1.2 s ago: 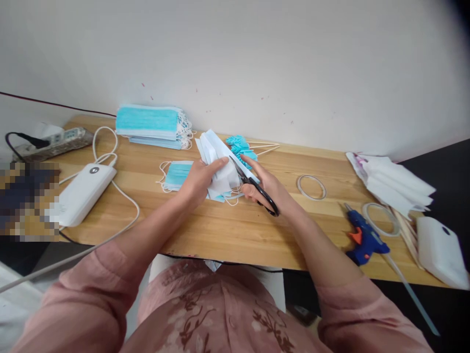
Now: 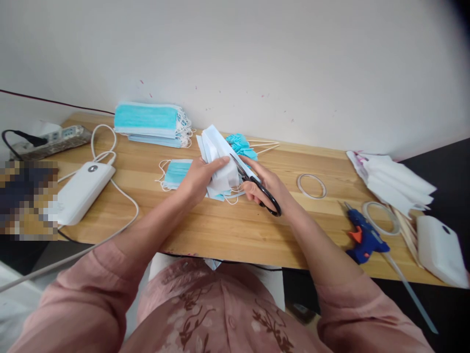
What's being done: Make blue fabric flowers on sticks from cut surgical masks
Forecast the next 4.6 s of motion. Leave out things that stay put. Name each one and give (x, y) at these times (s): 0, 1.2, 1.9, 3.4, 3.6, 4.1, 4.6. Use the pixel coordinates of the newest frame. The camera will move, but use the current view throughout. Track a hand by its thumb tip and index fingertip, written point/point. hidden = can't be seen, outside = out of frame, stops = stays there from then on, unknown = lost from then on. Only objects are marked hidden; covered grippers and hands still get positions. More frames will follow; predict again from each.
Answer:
pale blue-white surgical mask: (219, 160) (218, 160) (216, 159) (218, 160) (218, 159) (204, 152) (200, 149)
black-handled scissors: (253, 181) (252, 181) hidden (250, 181) (251, 181) (285, 178) (286, 192)
left hand: (233, 157)/(229, 159) (232, 158)/(228, 158) (227, 154)/(223, 154) (229, 156)/(225, 157) (229, 155)/(224, 155) (212, 143)/(205, 142) (208, 139)/(201, 139)

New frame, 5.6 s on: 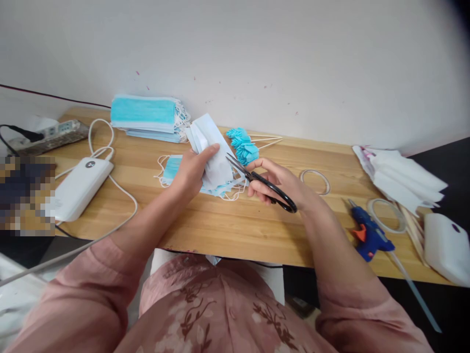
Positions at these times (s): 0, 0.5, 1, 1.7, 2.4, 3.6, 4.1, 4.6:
black-handled scissors: (258, 180) (252, 178) (248, 176) stops
left hand: (222, 145)/(216, 143) (225, 148)/(221, 149) (230, 151)/(225, 154) (228, 149)/(225, 150) (227, 147)/(225, 151) (221, 141)/(215, 140) stops
right hand: (244, 185)/(247, 174) (239, 181)/(240, 165) (239, 179)/(238, 162) (241, 176)/(239, 157) (240, 176)/(238, 155) (237, 180)/(236, 157) stops

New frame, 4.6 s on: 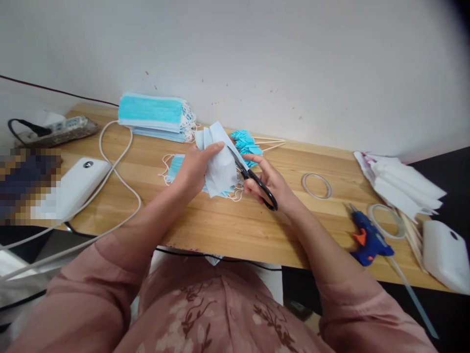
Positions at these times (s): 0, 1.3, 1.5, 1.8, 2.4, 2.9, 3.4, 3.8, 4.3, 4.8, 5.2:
left hand: (225, 143)/(220, 143) (225, 143)/(220, 144) (225, 142)/(220, 143) (224, 141)/(218, 143) (227, 143)/(221, 146) (228, 144)/(220, 148) (231, 147)/(226, 151) stops

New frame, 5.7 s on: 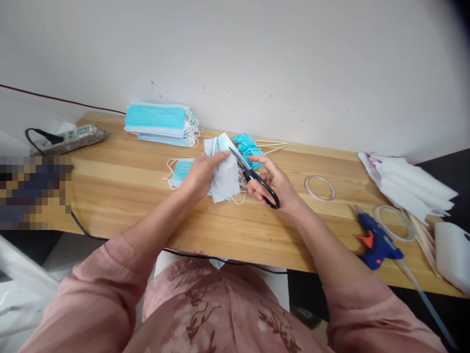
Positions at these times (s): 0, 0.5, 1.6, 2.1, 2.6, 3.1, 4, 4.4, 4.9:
black-handled scissors: (253, 176) (252, 176) hidden (263, 179) (257, 180) (256, 178) stops
left hand: (233, 151)/(227, 156) (230, 147)/(223, 152) (225, 143)/(217, 147) (225, 143)/(219, 148) (229, 144)/(222, 148) (236, 150)/(229, 156) stops

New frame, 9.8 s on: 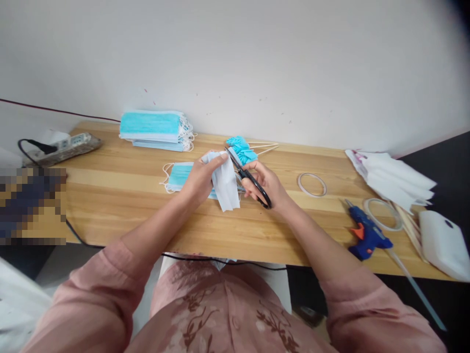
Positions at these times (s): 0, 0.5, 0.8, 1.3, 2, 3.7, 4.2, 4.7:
pale blue-white surgical mask: (224, 179) (224, 181) (224, 181) (225, 180) (227, 197) hidden (190, 286) (242, 176)
black-handled scissors: (248, 176) (247, 178) (247, 177) (247, 176) (267, 174) (256, 175) (278, 157) (270, 159)
left hand: (231, 153)/(223, 160) (233, 154)/(224, 164) (233, 155)/(225, 164) (233, 155)/(223, 162) (254, 181)/(251, 169) unknown
right hand: (238, 180)/(243, 173) (239, 178)/(242, 174) (238, 181)/(242, 174) (235, 180)/(242, 173) (274, 157)/(262, 186) (245, 185)/(244, 169) (270, 159)/(264, 146) (258, 165)/(256, 147)

